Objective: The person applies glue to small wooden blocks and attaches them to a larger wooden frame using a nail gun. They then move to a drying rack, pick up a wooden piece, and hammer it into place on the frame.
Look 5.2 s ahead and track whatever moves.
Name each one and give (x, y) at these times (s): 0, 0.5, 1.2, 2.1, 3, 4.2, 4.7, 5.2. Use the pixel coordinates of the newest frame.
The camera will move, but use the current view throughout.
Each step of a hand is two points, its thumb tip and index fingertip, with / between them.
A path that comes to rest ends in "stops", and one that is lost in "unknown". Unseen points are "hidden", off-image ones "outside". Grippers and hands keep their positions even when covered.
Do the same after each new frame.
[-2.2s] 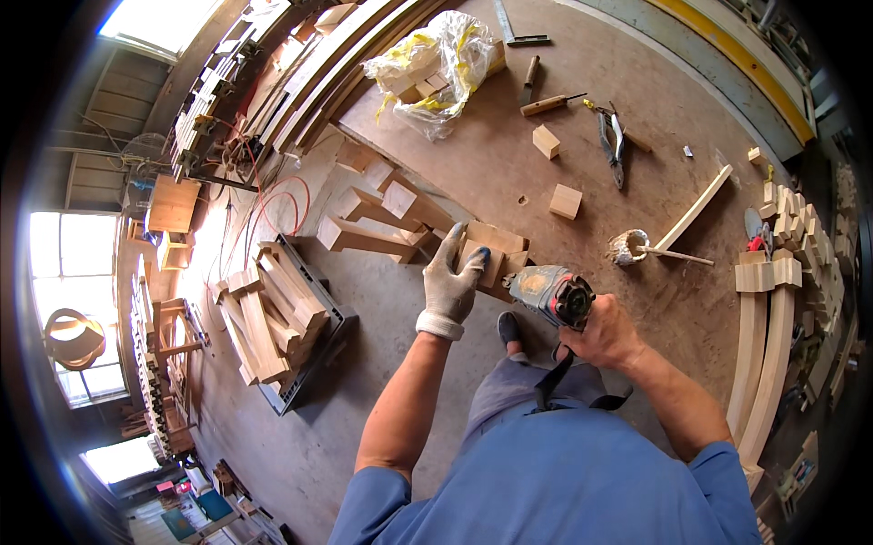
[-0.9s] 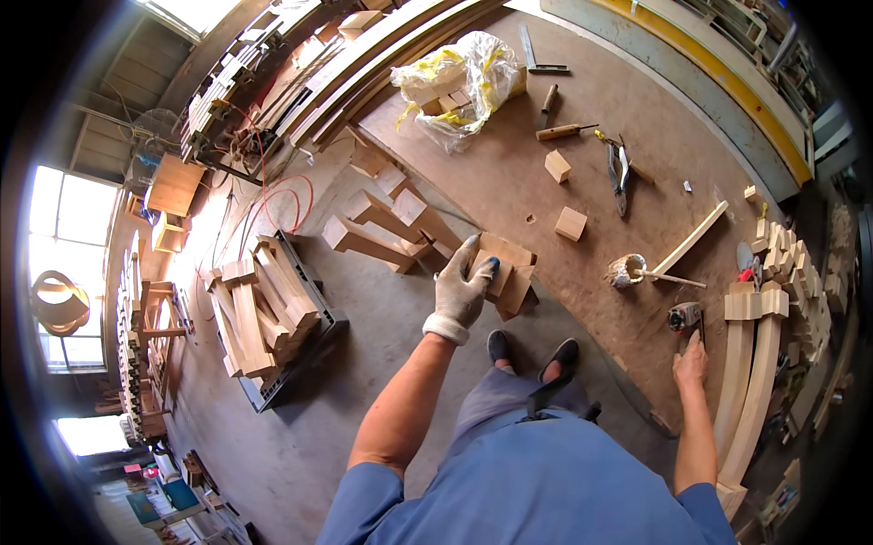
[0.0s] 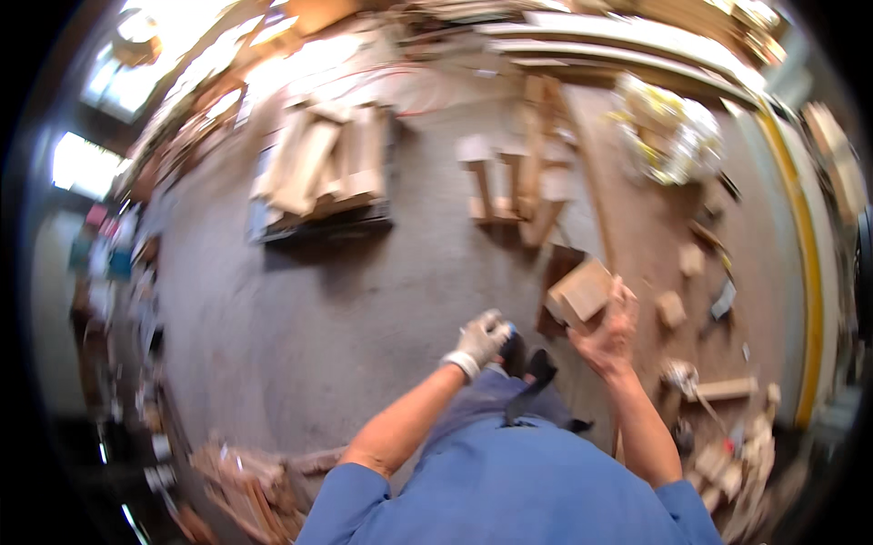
curved wooden leg with glued blocks: (578, 293) (394, 329) (290, 320) (124, 360) (207, 308) (179, 257) (167, 239) (157, 228)
left hand: (511, 324)/(501, 315) (441, 347)/(465, 356) (292, 342)/(299, 330) (150, 331)/(144, 338) (209, 304)/(211, 323) (181, 255)/(180, 266) (167, 234)/(171, 243) (158, 224)/(157, 234)
right hand: (577, 328)/(620, 277) (425, 349)/(397, 294) (299, 317)/(268, 267) (277, 243)/(285, 234) (209, 205)/(214, 203) (180, 180)/(183, 179) stops

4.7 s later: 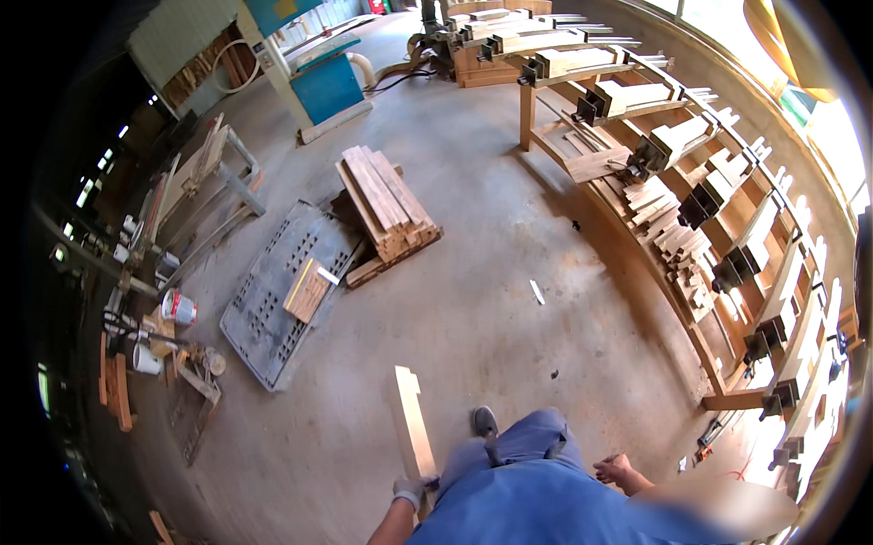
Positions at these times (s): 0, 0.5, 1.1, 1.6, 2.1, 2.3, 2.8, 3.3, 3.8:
curved wooden leg with glued blocks: (415, 436) (409, 329) (416, 273) (394, 172) (397, 147) (394, 139) (384, 115) (396, 79) (400, 80)
left hand: (435, 477)/(421, 478) (429, 377)/(398, 374) (438, 308)/(419, 318) (414, 190)/(400, 201) (411, 158)/(397, 165) (406, 146)/(395, 153) (384, 124)/(385, 133) (421, 80)/(417, 87) (405, 85)/(400, 91)
right hand: (594, 466)/(597, 468) (584, 332)/(588, 336) (507, 161)/(509, 171) (467, 80)/(468, 89) (464, 33)/(466, 39) (472, 26)/(476, 30) (486, 28)/(491, 34) (490, 33)/(491, 40) (507, 32)/(507, 39)

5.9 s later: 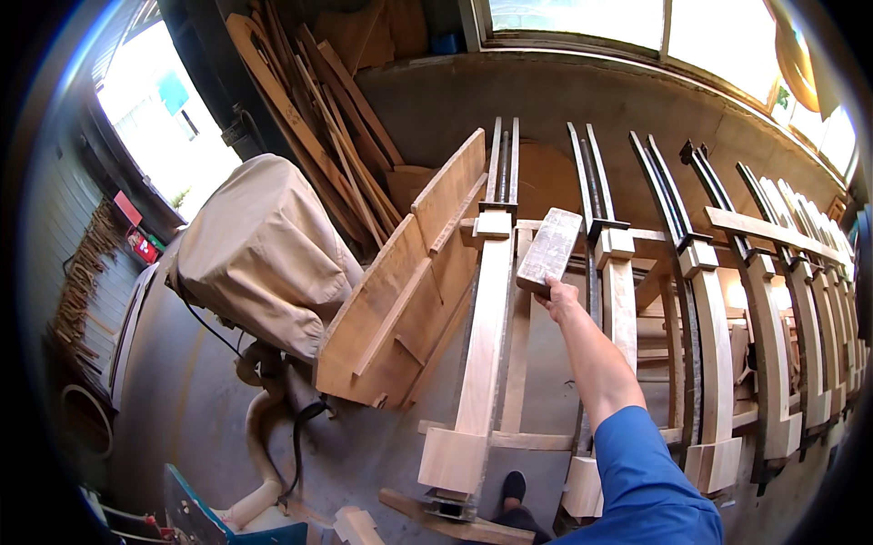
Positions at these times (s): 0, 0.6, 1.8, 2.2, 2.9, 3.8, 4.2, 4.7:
curved wooden leg with glued blocks: (359, 527) (363, 535) (471, 469) (556, 468) (519, 469) (533, 470) stops
wooden clamp crank handle: (454, 522) (454, 522) (462, 511) (454, 512) (466, 523) (455, 514) (479, 496) (470, 522)
left hand: (404, 508)/(387, 505) outside (400, 526)/(387, 493) (516, 488)/(529, 452) (516, 494)/(531, 456) (510, 487)/(526, 448) (509, 486)/(527, 442) (515, 489)/(528, 451)
right hand: (547, 273)/(547, 278) (544, 325)/(553, 317) (505, 537)/(521, 518) (498, 540)/(517, 521) outside/(525, 539) (381, 521)/(398, 510) (392, 493)/(393, 479) outside/(537, 535)

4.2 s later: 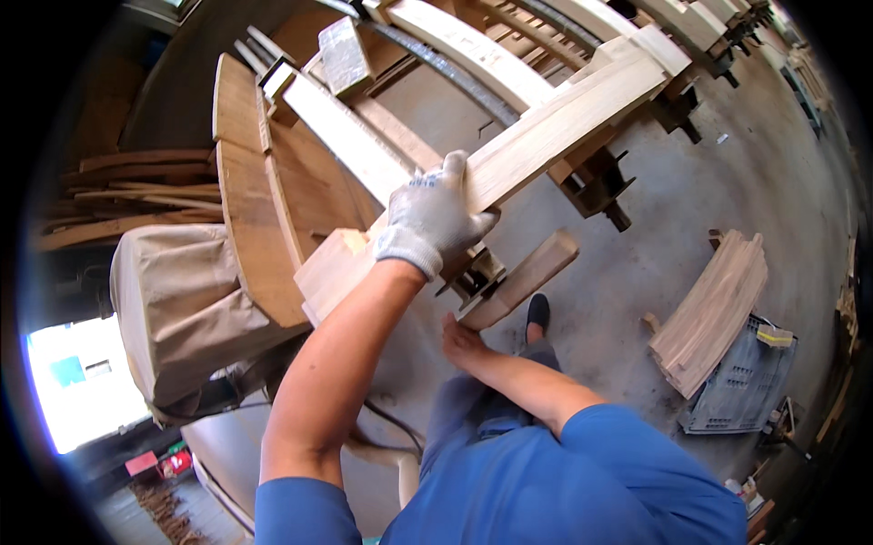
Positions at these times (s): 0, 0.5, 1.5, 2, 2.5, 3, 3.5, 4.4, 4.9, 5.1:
curved wooden leg with glued blocks: (498, 166) (495, 172) (494, 168) (498, 165) (492, 170) (495, 168) (493, 173) (486, 175) (493, 170) (431, 147)
wooden clamp crank handle: (518, 282) (525, 285) (526, 288) (527, 286) (508, 308) (530, 294) (527, 285) (493, 321) stops
left hand: (493, 210)/(461, 161) (500, 206)/(470, 166) (499, 207)/(467, 169) (496, 210)/(463, 173) (498, 207)/(465, 170) (499, 206)/(468, 168) (496, 206)/(465, 171) (499, 215)/(465, 160) (494, 218)/(464, 179) (449, 231)/(395, 196)
right hand: (457, 353)/(444, 342) (613, 246)/(588, 248) (583, 264)/(561, 262) (465, 357)/(466, 349) (492, 334)/(500, 287) (539, 300)/(536, 290) (443, 377)/(431, 355) (550, 195)/(541, 130) (562, 145)/(525, 106) (495, 116)/(474, 48)

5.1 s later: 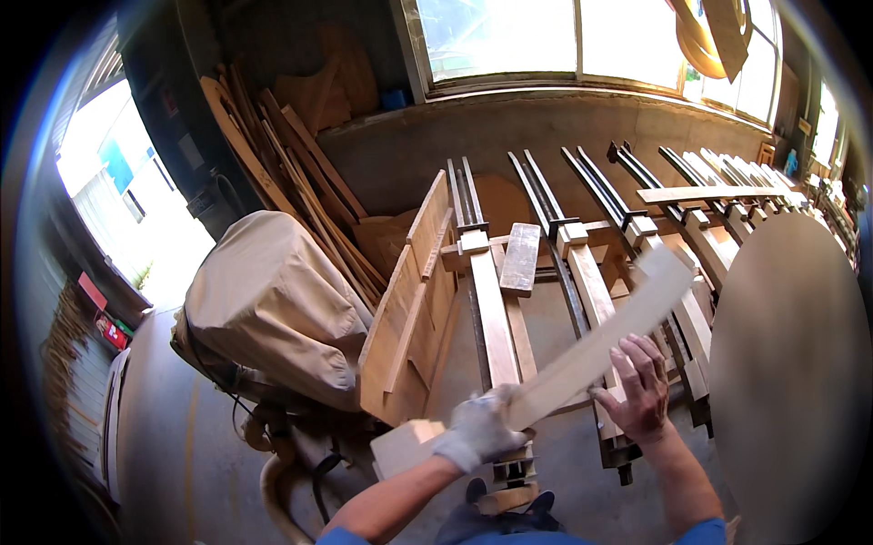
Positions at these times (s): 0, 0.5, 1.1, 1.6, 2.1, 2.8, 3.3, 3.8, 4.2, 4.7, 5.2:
curved wooden leg with glued blocks: (552, 381) (407, 370) (404, 389) (449, 376) (447, 384) (455, 362) (489, 344) (489, 348) (496, 337) stops
curved wooden leg with glued blocks: (494, 327) (497, 331) (511, 316) (663, 286) (701, 317) (681, 335) stops
left hand: (530, 434)/(513, 394) (412, 489)/(372, 467) (410, 503)/(367, 477) (427, 499)/(391, 473) (436, 489)/(401, 476) (476, 378)/(448, 374) (465, 316)/(478, 331) (502, 341)/(505, 340) (511, 339)/(507, 341) (520, 342)/(496, 328) (513, 347)/(483, 335)
right hand: (598, 389)/(614, 353) (484, 367)/(520, 352) (508, 340)/(523, 333) (652, 279)/(662, 286) (690, 309)/(699, 319) (588, 351)/(597, 339) (503, 412)/(491, 388) (530, 417)/(517, 415) (510, 443)/(522, 416) (506, 431)/(513, 405) (527, 429)/(533, 417)

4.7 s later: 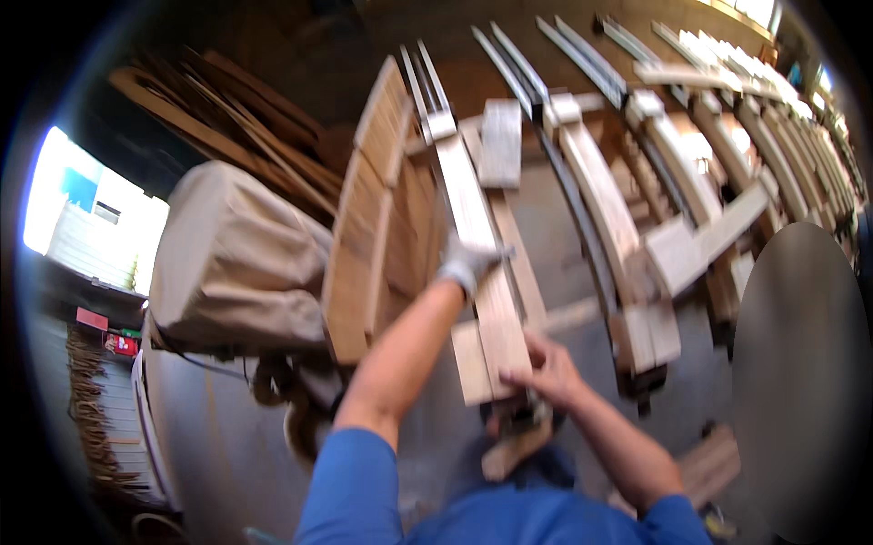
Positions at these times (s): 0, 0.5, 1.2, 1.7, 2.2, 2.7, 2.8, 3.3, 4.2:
curved wooden leg with glued blocks: (475, 252) (482, 256) (489, 258) stops
wooden clamp crank handle: (517, 444) (517, 444) (520, 457) (522, 447) (508, 449) (520, 440) (508, 456) (534, 433) (555, 454)
left hand: (512, 249)/(481, 232) (504, 255)/(466, 243) (508, 257)/(466, 237) stops
right hand: (506, 376)/(511, 335) (531, 365)/(537, 343) (535, 430)/(545, 414) (540, 460)/(488, 454) (563, 418)/(572, 395) (487, 456)/(466, 449) (532, 470)/(481, 464) (560, 453)/(562, 434) (494, 430)/(495, 423)

